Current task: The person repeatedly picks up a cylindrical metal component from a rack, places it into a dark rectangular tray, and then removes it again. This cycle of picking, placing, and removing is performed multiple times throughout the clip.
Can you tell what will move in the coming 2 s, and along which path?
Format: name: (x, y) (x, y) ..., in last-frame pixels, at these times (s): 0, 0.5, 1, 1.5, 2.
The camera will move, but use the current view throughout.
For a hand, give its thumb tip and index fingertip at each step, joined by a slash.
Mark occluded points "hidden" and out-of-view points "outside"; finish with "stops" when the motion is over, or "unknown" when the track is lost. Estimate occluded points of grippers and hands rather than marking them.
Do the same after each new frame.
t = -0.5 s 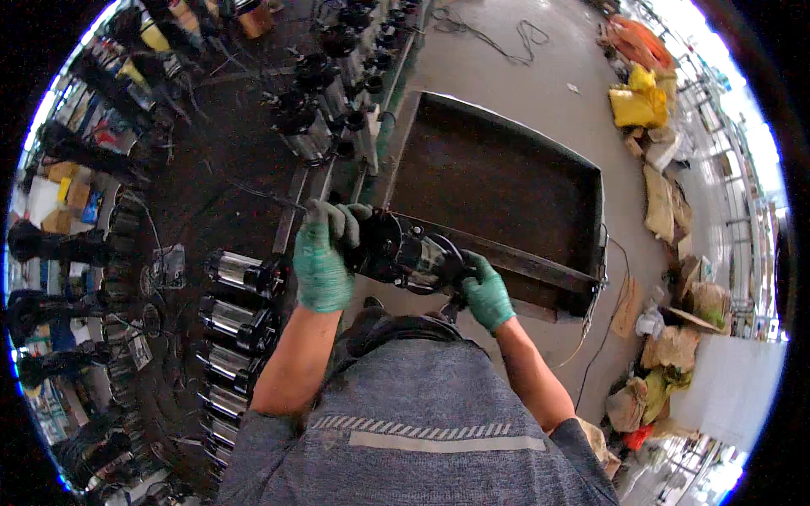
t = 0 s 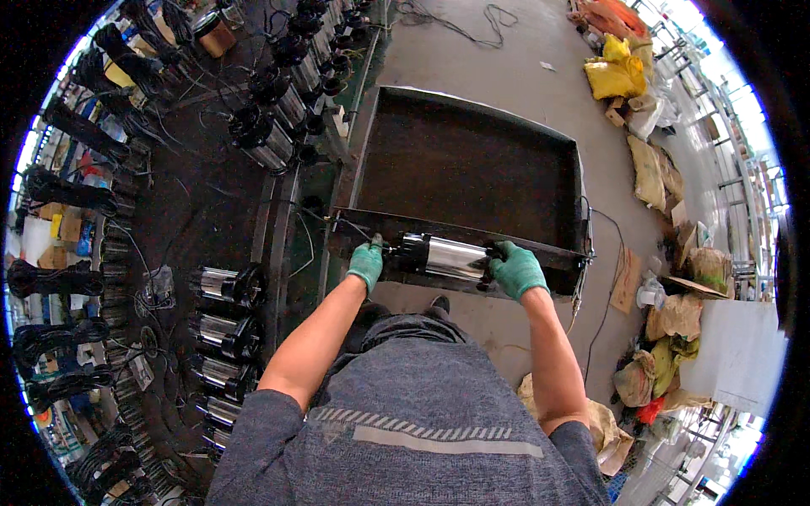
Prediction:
left hand: (379, 234)/(380, 250) (399, 259)/(382, 246) (404, 270)/(380, 246) (401, 270)/(377, 248) (408, 269)/(381, 246)
right hand: (493, 258)/(496, 246) (516, 270)/(517, 269) (563, 291)/(569, 292) (508, 283)/(505, 277) (504, 269)/(500, 268)

